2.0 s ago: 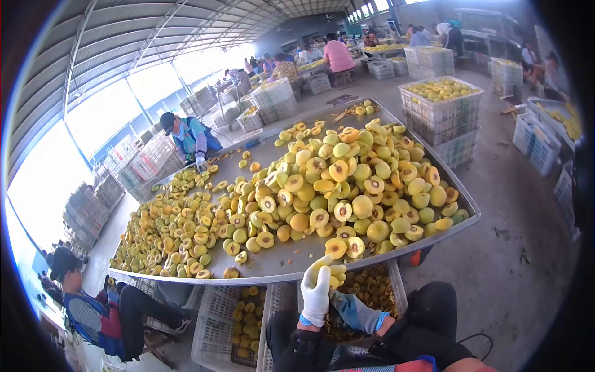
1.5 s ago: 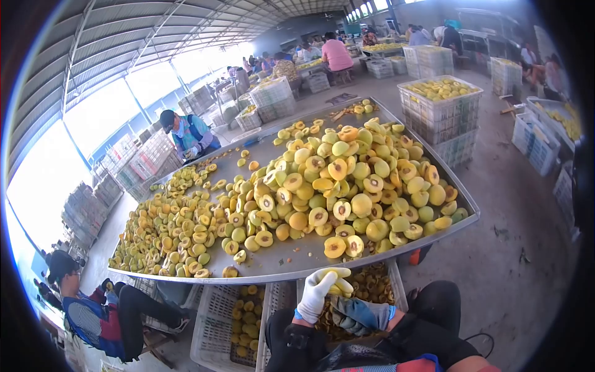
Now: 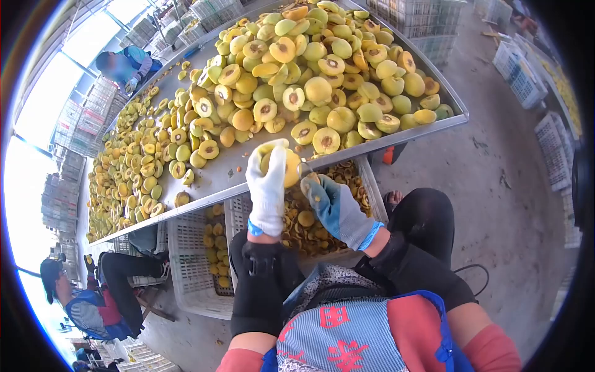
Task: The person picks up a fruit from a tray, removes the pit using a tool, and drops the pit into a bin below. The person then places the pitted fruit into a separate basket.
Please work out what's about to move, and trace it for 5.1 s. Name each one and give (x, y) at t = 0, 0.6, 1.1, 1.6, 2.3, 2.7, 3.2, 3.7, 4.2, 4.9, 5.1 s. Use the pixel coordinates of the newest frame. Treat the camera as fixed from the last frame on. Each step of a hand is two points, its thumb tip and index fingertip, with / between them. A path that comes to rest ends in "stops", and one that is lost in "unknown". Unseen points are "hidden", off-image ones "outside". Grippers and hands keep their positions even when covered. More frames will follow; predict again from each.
small pitting tool: (311, 175) (295, 201) (304, 213) (303, 191) (292, 177) (294, 191) (296, 202) hidden hidden hidden hidden
yellow peach half: (287, 168) (292, 192) (291, 187) hidden hidden hidden hidden hidden hidden hidden hidden
orange-yellow peach half: (243, 119) (243, 119) (243, 119) (243, 119) (272, 170) (286, 185) (297, 191) (288, 193) hidden hidden hidden
left hand: (278, 150)/(283, 144) (267, 176)/(288, 169) (265, 162)/(282, 167) (207, 163)/(194, 152) (255, 164)/(265, 145) (263, 169)/(277, 162) (287, 167)/(305, 176) (265, 169)/(283, 177) (185, 213)/(183, 205) (248, 122)/(241, 109) (258, 135)/(252, 120)
right hand: (307, 188)/(304, 190) (293, 207)/(290, 213) (311, 197)/(316, 235) (309, 192)/(301, 224) (289, 187)/(289, 187) (291, 197)/(289, 201) (298, 210)/(291, 231) (289, 211)/(297, 240) (322, 221)/(325, 223) (324, 188)/(330, 193) (318, 198)/(326, 195)

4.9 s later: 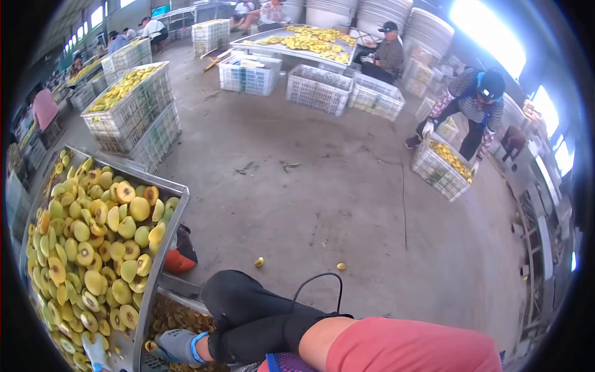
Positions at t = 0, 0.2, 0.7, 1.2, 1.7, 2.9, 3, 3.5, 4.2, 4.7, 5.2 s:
small pitting tool: hidden hidden hidden (143, 371) hidden (158, 362) (154, 356) (153, 361) (140, 356) (136, 358) (149, 371)
yellow-green peach half: (97, 352) (97, 352) (97, 352) (97, 352) (97, 352) (97, 352) (97, 352) (109, 358) (114, 350) (120, 362) (136, 367)
left hand: (94, 335)/(83, 327) (107, 341)/(94, 332) (118, 362)/(119, 353) outside/(113, 359) (127, 369)/(128, 358) unknown
right hand: (158, 352)/(167, 348) (163, 362)/(166, 353) (156, 366)/(154, 362) outside outside (160, 368)/(171, 361) (157, 364)/(167, 355) (157, 370)/(162, 361) (144, 365)/(147, 359) (139, 367)/(143, 363) outside

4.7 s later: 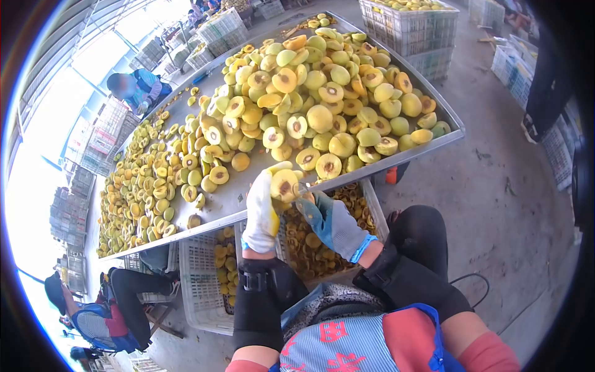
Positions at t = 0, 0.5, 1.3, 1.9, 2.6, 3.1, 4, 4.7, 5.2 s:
small pitting tool: (306, 196) (303, 215) (312, 248) (300, 229) (297, 211) (296, 215) (295, 223) (311, 226) (312, 211)
yellow-green peach half: (284, 185) (299, 202) (214, 235) hidden hidden hidden hidden hidden hidden
yellow peach half: (219, 174) (219, 174) (219, 174) (219, 167) (284, 208) (286, 210) (290, 214) hidden hidden
left hand: (268, 172)/(285, 167) (274, 189)/(301, 185) (193, 225)/(208, 215) (238, 173)/(229, 162) (271, 195)/(276, 185) (263, 194)/(284, 193) (272, 188)/(287, 204) (205, 193)/(199, 188) (244, 155)/(243, 155)
right hand: (303, 205)/(303, 205) (301, 221)/(301, 234) (308, 251)/(318, 250) (297, 232)/(311, 230) (291, 219)/(295, 220) (288, 232)/(282, 228) (294, 225)/(302, 253) (309, 231)/(322, 230) (309, 219)/(311, 220)

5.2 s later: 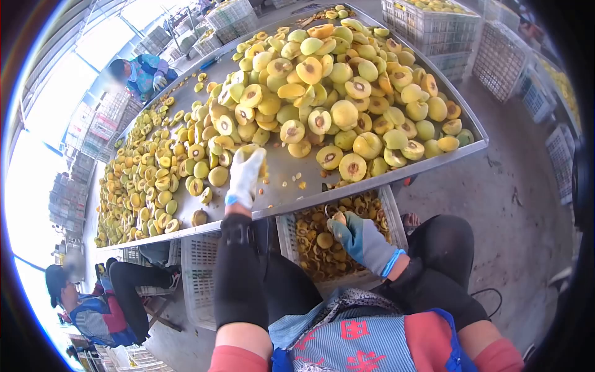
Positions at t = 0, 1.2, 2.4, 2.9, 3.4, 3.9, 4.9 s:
small pitting tool: (337, 217) (316, 227) (317, 228) (310, 212) (325, 218) (323, 220) (324, 228)
orange-yellow peach half: (255, 160) (316, 217) hidden hidden hidden hidden hidden
yellow-green peach half: (218, 176) (218, 176) (216, 177) (272, 191) (315, 211) (318, 210) (320, 220)
left hand: (259, 149)/(259, 149) (303, 193)/(319, 194) (216, 175)/(205, 166) (252, 171)/(275, 170) (299, 196)/(317, 194) (299, 205)/(319, 192) (304, 210)/(323, 200)
right hand: (333, 226)/(334, 226) (319, 229)/(315, 256) (322, 232)/(323, 254) (308, 222)/(304, 223) (322, 229)/(326, 223) (323, 231)/(310, 232) (324, 239)/(309, 240)

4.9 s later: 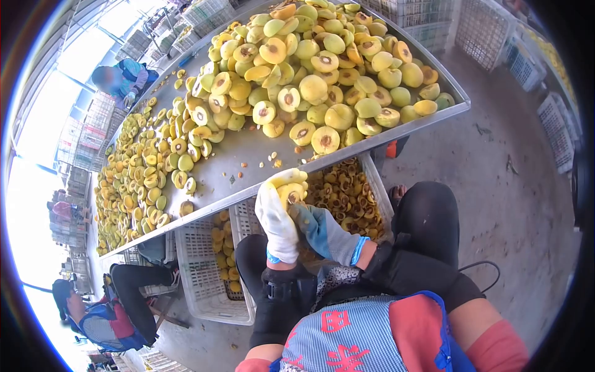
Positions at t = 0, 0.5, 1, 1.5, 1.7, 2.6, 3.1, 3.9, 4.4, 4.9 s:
yellow-green peach half: (291, 194) (282, 197) (296, 203) (297, 199) (298, 199) (284, 207) (280, 196) (279, 203) (269, 208) (274, 221)
left hand: (269, 184)/(291, 174) (251, 180)/(289, 174) (275, 175)/(307, 192) (271, 178)/(307, 184) (278, 176)/(309, 189) (265, 182)/(293, 183) (281, 186)/(284, 169) (258, 188)/(284, 183) (253, 193)/(273, 188) (267, 192)/(287, 202)
right hand: (296, 213)/(285, 216) (296, 209)/(307, 207) (300, 218)/(306, 216) (302, 216)/(305, 217) (305, 218)/(315, 215) (301, 221)/(304, 217) (303, 210)/(289, 207) (299, 213)/(296, 209) (293, 216)/(290, 210) (290, 230)/(289, 231)

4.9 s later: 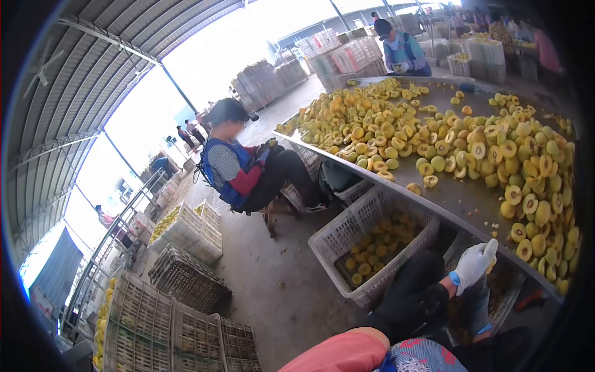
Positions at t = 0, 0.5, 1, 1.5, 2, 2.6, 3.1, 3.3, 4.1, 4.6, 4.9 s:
small pitting tool: hidden (490, 279) (487, 278) hidden hidden (500, 264) (493, 278) (491, 281) (509, 254) (502, 257) (494, 262)
yellow-green peach half: (490, 262) (498, 272) (441, 214) hidden hidden hidden hidden hidden hidden hidden hidden
yellow peach half: hidden hidden hidden hidden hidden (469, 172) (501, 273) (489, 269) hidden hidden hidden
yellow-green peach half: hidden hidden hidden hidden hidden hidden (496, 224) (496, 224) (501, 227) (504, 247) (502, 253)
left hand: (496, 243)/(491, 260) (506, 253)/(505, 270) (437, 193)/(443, 195) (501, 126)/(494, 112) (511, 152)/(509, 141) (478, 171)/(474, 159) (502, 258)/(509, 269) (496, 248)/(494, 269) (502, 225)/(504, 214) (508, 237)/(512, 234) (503, 234)/(508, 237)
right hand: (475, 277)/(467, 277) (492, 278)/(477, 297) (489, 279)/(476, 292) (502, 277)/(493, 279) (493, 274)/(481, 275) (500, 263)/(490, 276) (500, 274)/(490, 288) (497, 276)/(487, 292) (508, 256)/(503, 255) (499, 259)/(493, 261) (491, 263)/(483, 264)

